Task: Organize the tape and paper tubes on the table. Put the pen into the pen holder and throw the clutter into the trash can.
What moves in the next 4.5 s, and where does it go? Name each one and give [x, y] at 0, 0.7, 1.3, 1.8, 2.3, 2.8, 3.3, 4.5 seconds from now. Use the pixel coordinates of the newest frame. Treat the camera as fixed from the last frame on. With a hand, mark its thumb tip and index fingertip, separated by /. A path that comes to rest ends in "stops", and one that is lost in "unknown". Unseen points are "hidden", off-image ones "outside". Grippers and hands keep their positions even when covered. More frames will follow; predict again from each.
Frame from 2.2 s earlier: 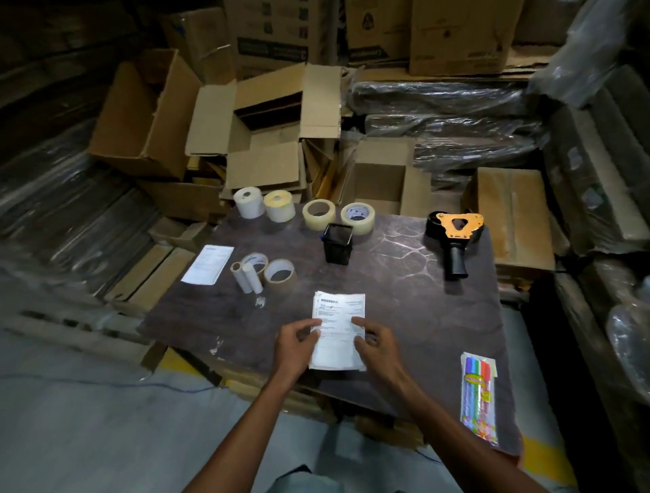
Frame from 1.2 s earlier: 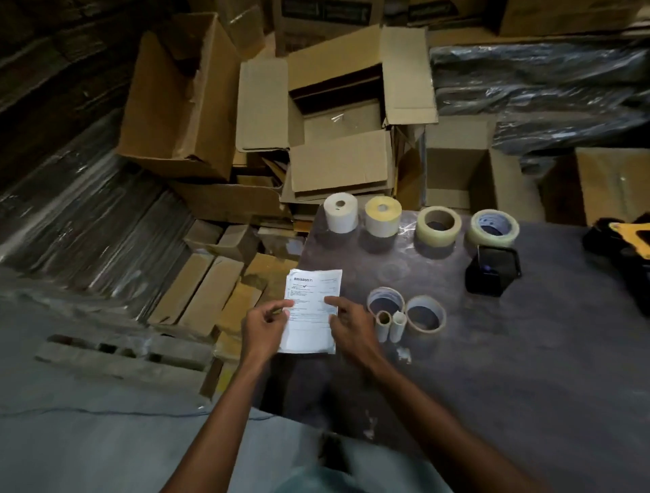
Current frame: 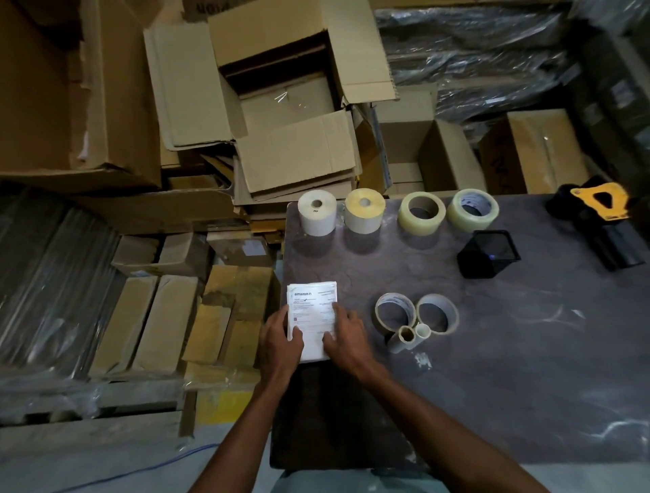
plastic pen packet with yellow header: outside outside outside outside outside outside outside [618, 343]
bunch of colored pens: outside outside outside outside hidden hidden hidden [631, 357]
left hand: [296, 329]/[290, 308] [432, 350]/[434, 339] [636, 380]/[635, 371] outside/[645, 371] outside outside outside/[649, 347] [642, 342]/[598, 323]
right hand: [328, 334]/[336, 302] [467, 352]/[462, 327] outside outside outside outside outside outside

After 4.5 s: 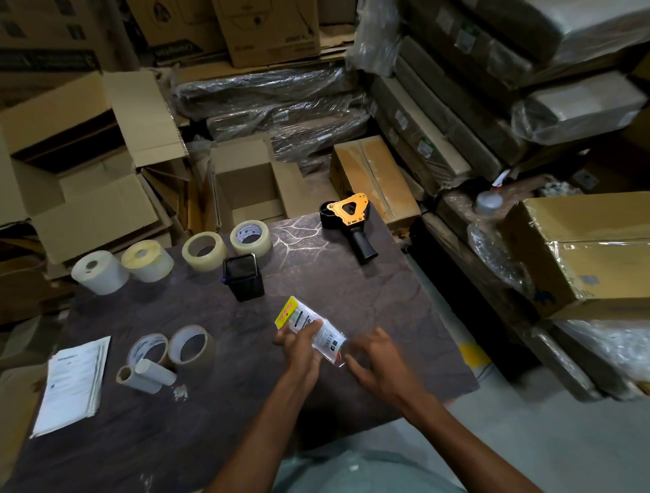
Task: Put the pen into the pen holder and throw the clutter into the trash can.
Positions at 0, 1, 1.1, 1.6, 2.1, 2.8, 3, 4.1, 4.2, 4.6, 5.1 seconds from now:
plastic pen packet with yellow header: [311, 330] [324, 298] [320, 300] [309, 298] [318, 299] [300, 306] [272, 296] hidden hidden hidden hidden
bunch of colored pens: [321, 340] [347, 330] [345, 331] [344, 344] [339, 337] [335, 356] [332, 352] hidden hidden hidden hidden
left hand: [323, 325]/[300, 317] [332, 280]/[342, 278] [326, 279]/[338, 277] [312, 272]/[324, 271] [320, 314]/[298, 280] [292, 310]/[296, 292] [265, 304]/[267, 284] unknown
right hand: [346, 356]/[342, 355] [359, 321]/[343, 327] [355, 323]/[340, 327] [349, 346]/[334, 339] [328, 344]/[329, 344] [313, 348]/[319, 356] [315, 352]/[324, 363] unknown

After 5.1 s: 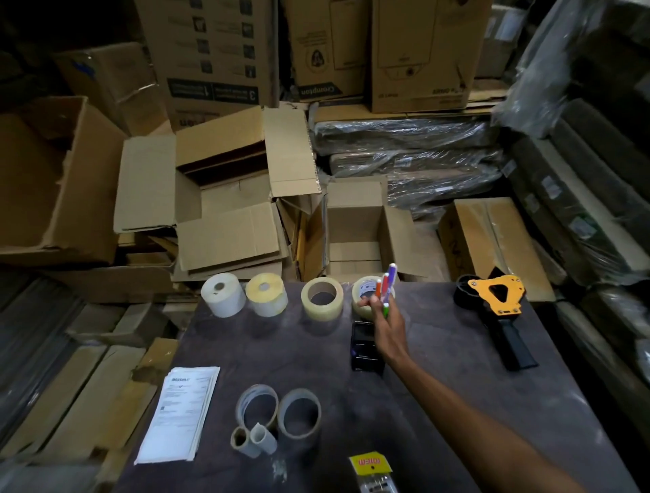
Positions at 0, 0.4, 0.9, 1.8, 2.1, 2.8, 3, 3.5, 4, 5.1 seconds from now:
plastic pen packet with yellow header: hidden hidden hidden [376, 491] [369, 477] [363, 473] [378, 474] outside outside outside
pair of narrow white paper tubes: [254, 440] [254, 440] [254, 440] [254, 440] [254, 440] [252, 451] [302, 470] outside outside outside

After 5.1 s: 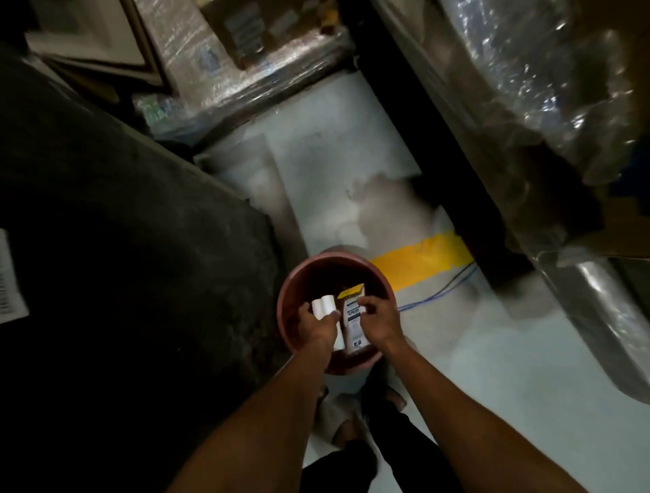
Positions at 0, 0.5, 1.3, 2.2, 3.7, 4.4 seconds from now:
plastic pen packet with yellow header: [353, 319] [337, 294] [337, 294] hidden hidden hidden
pair of narrow white paper tubes: [328, 320] [339, 311] [339, 311] hidden hidden hidden
empty tape core with printed white lining: outside outside outside outside hidden [273, 294]
empty brown tape core: outside outside outside outside hidden [369, 339]
left hand: [341, 314]/[313, 304] [332, 320]/[336, 314] unknown

